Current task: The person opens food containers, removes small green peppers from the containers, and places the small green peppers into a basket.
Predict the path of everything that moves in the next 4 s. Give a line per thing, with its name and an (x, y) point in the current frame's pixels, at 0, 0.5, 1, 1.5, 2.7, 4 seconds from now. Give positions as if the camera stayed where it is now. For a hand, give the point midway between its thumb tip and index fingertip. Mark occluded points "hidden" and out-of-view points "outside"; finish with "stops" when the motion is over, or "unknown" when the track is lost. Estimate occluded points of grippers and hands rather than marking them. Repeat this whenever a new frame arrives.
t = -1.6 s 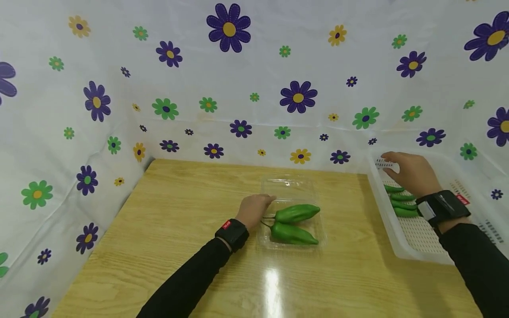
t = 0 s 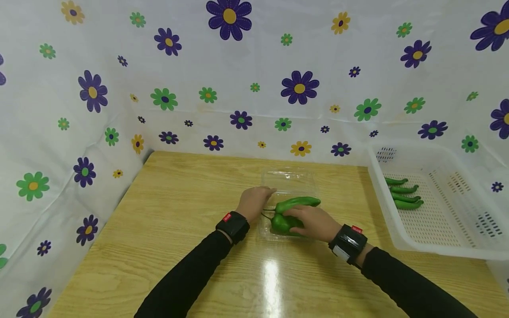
plump green pepper: (289, 224) (289, 224) (288, 224) (289, 224) (294, 209) (409, 163)
right hand: (277, 219) (277, 220) (276, 220) (277, 219) (280, 205) (386, 160)

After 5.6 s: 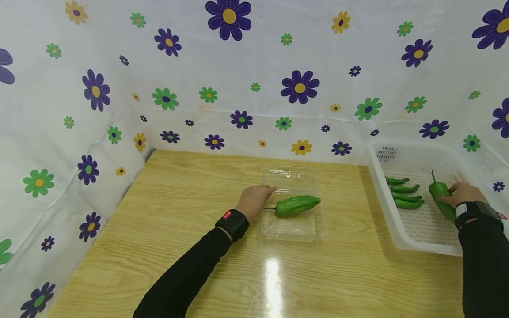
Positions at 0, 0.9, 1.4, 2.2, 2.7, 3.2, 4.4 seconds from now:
plump green pepper: (443, 200) hidden hidden (442, 212) stops

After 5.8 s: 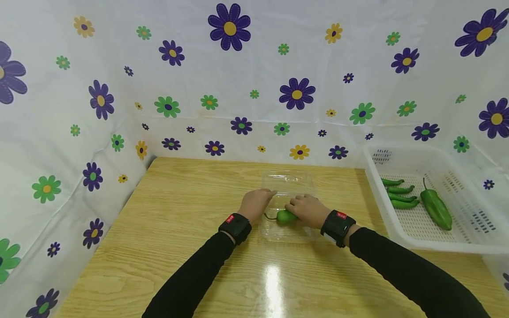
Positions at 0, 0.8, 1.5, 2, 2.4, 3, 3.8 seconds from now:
slimmer green pepper: (291, 216) (296, 213) (323, 178) (376, 149) (415, 146) (433, 158) (421, 197)
right hand: (281, 212) (284, 209) (311, 179) (357, 153) (393, 151) (410, 163) (403, 200)

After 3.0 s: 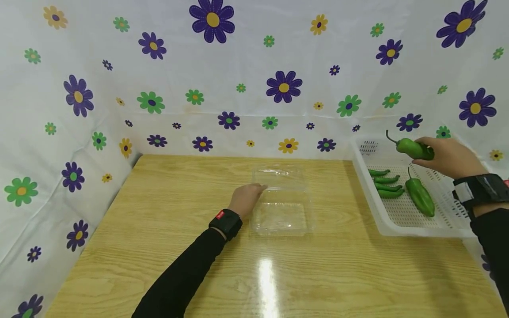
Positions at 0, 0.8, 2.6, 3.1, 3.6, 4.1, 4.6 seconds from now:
slimmer green pepper: (416, 149) (406, 187) (399, 205) (398, 205) (398, 208) (400, 211) (404, 212)
right hand: (395, 155) (388, 190) (382, 203) (381, 205) (381, 206) (380, 209) unknown

